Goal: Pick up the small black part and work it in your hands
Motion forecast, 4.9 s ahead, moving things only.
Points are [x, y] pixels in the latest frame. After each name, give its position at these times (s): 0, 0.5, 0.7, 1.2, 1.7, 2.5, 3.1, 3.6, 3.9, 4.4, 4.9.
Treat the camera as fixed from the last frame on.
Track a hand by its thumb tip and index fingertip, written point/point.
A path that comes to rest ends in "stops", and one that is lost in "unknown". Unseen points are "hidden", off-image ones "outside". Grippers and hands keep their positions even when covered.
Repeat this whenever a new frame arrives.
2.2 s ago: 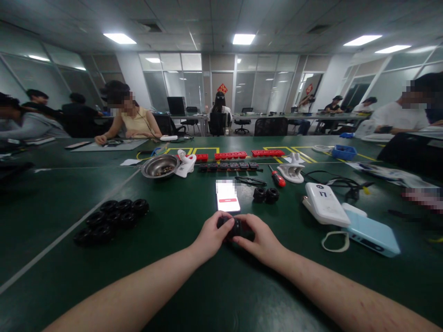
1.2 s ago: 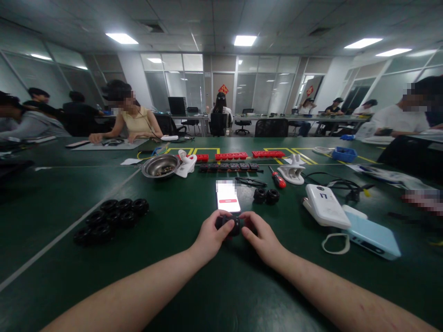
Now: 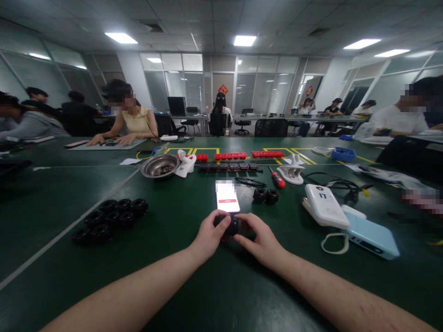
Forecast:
left hand: [230, 216]/[229, 219] [231, 215]/[231, 218] [231, 217]/[231, 219] [233, 217]/[232, 221] [233, 218]/[233, 220] [230, 215]/[231, 219] [236, 223]/[234, 219] [237, 225]/[233, 220] [233, 217]/[231, 218] [235, 222]/[235, 222] [233, 221]/[232, 220]
right hand: [236, 236]/[234, 219] [238, 235]/[233, 217] [236, 237]/[233, 216] [238, 238]/[234, 218] [237, 236]/[237, 224] [238, 234]/[236, 221] [236, 234]/[237, 225] [237, 229]/[240, 234] [238, 236]/[234, 219] [235, 238]/[235, 225] [238, 229]/[240, 232]

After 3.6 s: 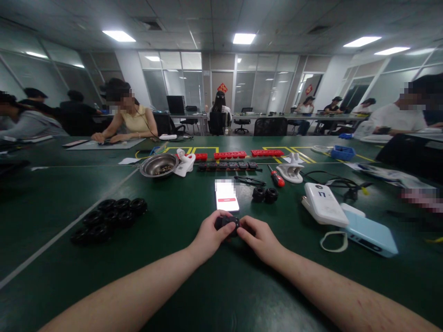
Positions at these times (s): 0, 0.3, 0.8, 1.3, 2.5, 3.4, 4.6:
right hand: [236, 228]/[239, 233] [237, 235]/[233, 218] [234, 237]/[234, 224] [237, 228]/[239, 231] [234, 233]/[236, 224] [240, 222]/[244, 235] [235, 232]/[234, 217]

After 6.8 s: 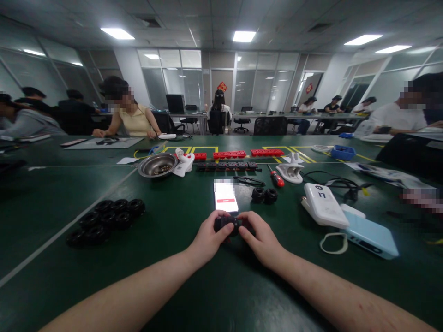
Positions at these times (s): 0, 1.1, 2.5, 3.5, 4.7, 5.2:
right hand: [239, 227]/[237, 222] [234, 236]/[235, 224] [235, 234]/[236, 229] [235, 235]/[234, 220] [234, 240]/[233, 221] [233, 236]/[238, 231]

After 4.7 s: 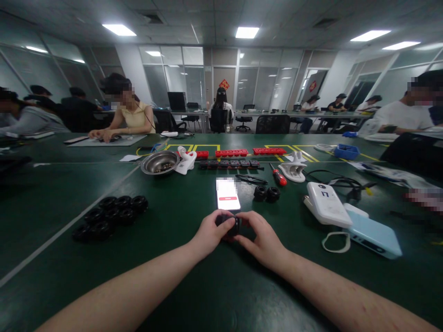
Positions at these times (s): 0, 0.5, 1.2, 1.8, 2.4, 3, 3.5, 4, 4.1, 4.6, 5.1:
right hand: [237, 237]/[235, 219] [235, 233]/[240, 229] [235, 233]/[237, 225] [237, 230]/[238, 229] [237, 229]/[239, 229] [237, 228]/[237, 225] [235, 237]/[236, 218] [234, 235]/[237, 222] [234, 237]/[237, 222] [236, 227]/[241, 232] [237, 226]/[238, 224]

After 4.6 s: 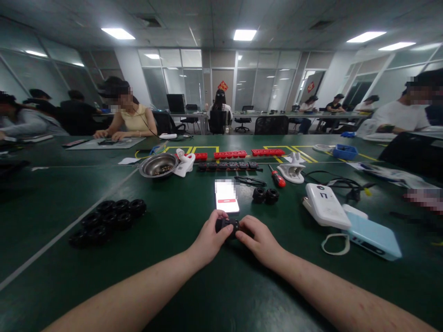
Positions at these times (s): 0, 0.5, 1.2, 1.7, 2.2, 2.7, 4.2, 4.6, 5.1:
left hand: [231, 225]/[228, 220] [231, 226]/[226, 218] [233, 228]/[229, 215] [232, 225]/[230, 218] [233, 223]/[230, 219] [234, 224]/[232, 216] [233, 223]/[232, 220] [238, 231]/[234, 217] [233, 225]/[232, 219]
right hand: [235, 231]/[240, 235] [236, 229]/[236, 228] [234, 232]/[240, 239] [233, 239]/[238, 239] [234, 241]/[233, 227] [235, 233]/[239, 239] [234, 237]/[238, 233] [238, 228]/[243, 243] [233, 243]/[238, 227]

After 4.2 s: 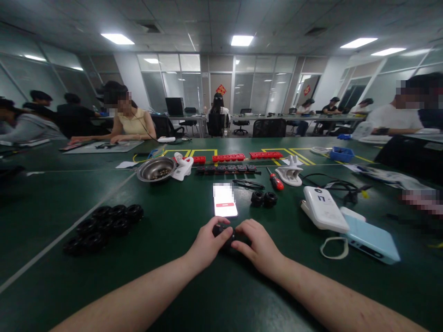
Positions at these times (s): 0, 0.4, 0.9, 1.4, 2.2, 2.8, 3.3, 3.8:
small black wheel assembly: [226, 235] [228, 235] [226, 235] [227, 233] [241, 246] [280, 259] [282, 217] [283, 193]
left hand: [231, 228]/[230, 225] [236, 236]/[232, 222] [231, 230]/[230, 223] [231, 229]/[228, 220] [236, 263]/[243, 232] [232, 259]/[244, 238] unknown
right hand: [232, 243]/[236, 238] [236, 233]/[241, 248] [231, 249]/[236, 232] [232, 245]/[234, 235] [240, 256]/[234, 239] [274, 270]/[271, 252] [281, 201]/[288, 200] [278, 195]/[281, 194]

